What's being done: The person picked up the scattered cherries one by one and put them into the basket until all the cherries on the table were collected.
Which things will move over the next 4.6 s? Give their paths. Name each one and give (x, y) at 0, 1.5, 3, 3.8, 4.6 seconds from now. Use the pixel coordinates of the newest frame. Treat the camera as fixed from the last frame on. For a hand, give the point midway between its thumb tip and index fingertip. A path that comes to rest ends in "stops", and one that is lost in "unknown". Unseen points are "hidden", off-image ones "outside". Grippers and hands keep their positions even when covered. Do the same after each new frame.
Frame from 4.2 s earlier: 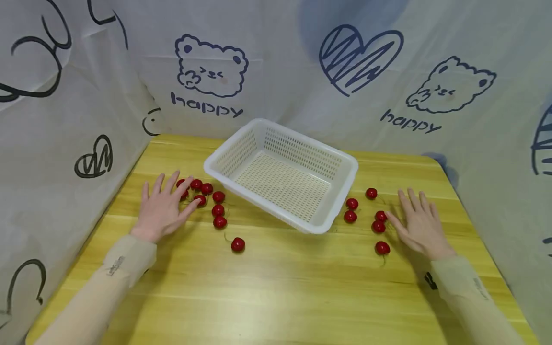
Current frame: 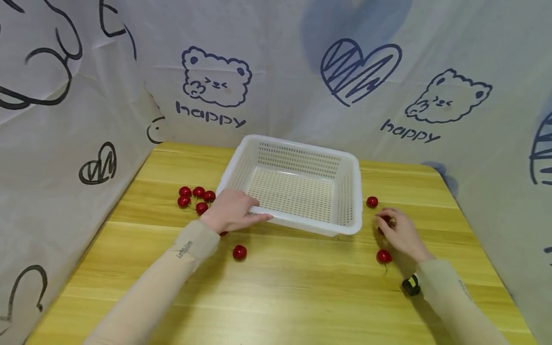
red cherry: (386, 220) (380, 205) (327, 164) (304, 158) (305, 172)
right hand: (369, 214) (368, 201) (322, 164) (303, 162) (305, 182)

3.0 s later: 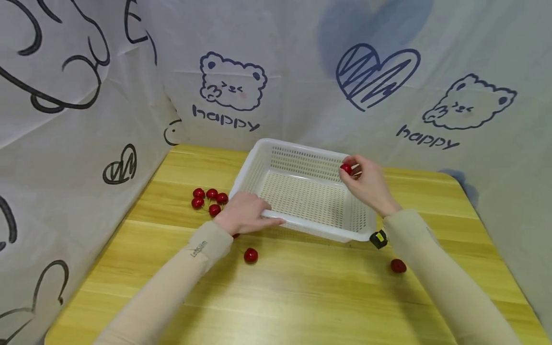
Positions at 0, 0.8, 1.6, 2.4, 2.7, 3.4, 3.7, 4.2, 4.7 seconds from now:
white plastic basket: (304, 191) (304, 191) (304, 191) (304, 192) (304, 193) (304, 204) stops
red cherry: (346, 169) (326, 165) (325, 180) (319, 208) stops
left hand: (273, 218) (277, 218) (274, 218) (273, 219) (273, 221) (273, 239) (269, 220) (245, 189) (241, 187)
right hand: (336, 169) (317, 166) (318, 186) (319, 176) (331, 164) (387, 183) (397, 200) (393, 218) (393, 227)

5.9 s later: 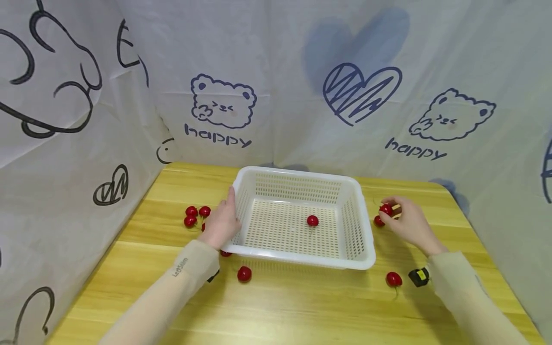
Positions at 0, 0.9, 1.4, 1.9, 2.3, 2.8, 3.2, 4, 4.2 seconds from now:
red cherry: (386, 210) (342, 178) (315, 176) (306, 193) (303, 200) (304, 213) stops
right hand: (374, 206) (332, 176) (307, 174) (298, 192) (296, 200) (299, 205) (300, 202) (332, 180) (347, 186)

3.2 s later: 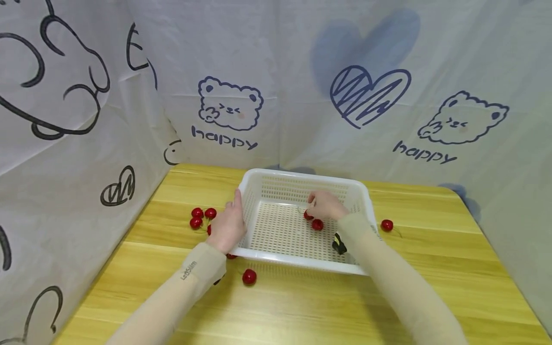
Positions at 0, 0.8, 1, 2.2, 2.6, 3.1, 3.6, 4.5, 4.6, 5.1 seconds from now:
red cherry: (386, 225) (386, 225) (386, 225) (386, 225) (384, 227) (384, 229) (388, 232) (390, 216) (390, 213) (390, 199)
right hand: (305, 205) (339, 183) (354, 189) (375, 223) (370, 226) (370, 229) (373, 229) (376, 212) (377, 209) (377, 196)

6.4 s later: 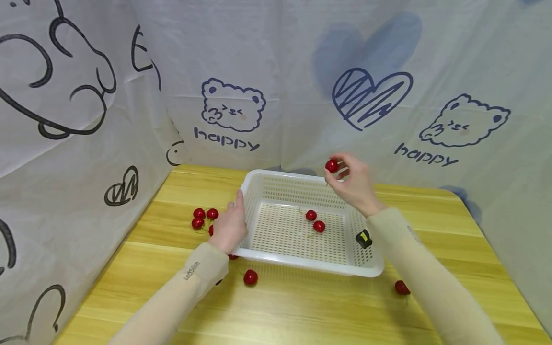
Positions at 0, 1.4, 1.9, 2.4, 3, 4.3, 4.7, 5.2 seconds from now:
red cherry: (332, 166) (303, 210) (305, 214) (294, 237) stops
red cherry: (402, 287) (402, 287) (402, 287) (402, 287) (402, 287) (402, 287) (402, 287) (402, 273)
right hand: (322, 166) (297, 208) (300, 214) (308, 203) (344, 202) (390, 280) (388, 281) (386, 268)

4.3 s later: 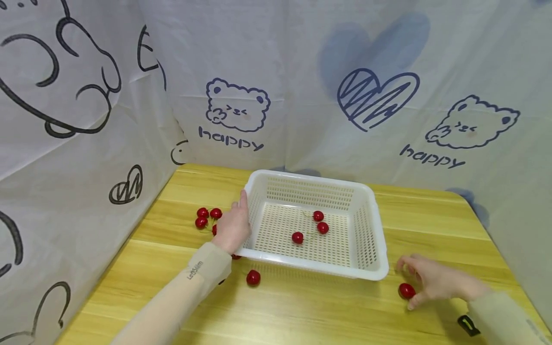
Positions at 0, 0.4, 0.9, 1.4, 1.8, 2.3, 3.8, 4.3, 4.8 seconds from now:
red cherry: (406, 290) (406, 290) (406, 276) (408, 269) (408, 266) (408, 256) (379, 190) (354, 174) (332, 172)
right hand: (394, 283) (391, 283) (390, 271) (390, 265) (390, 263) (392, 252) (369, 187) (345, 174) (324, 172)

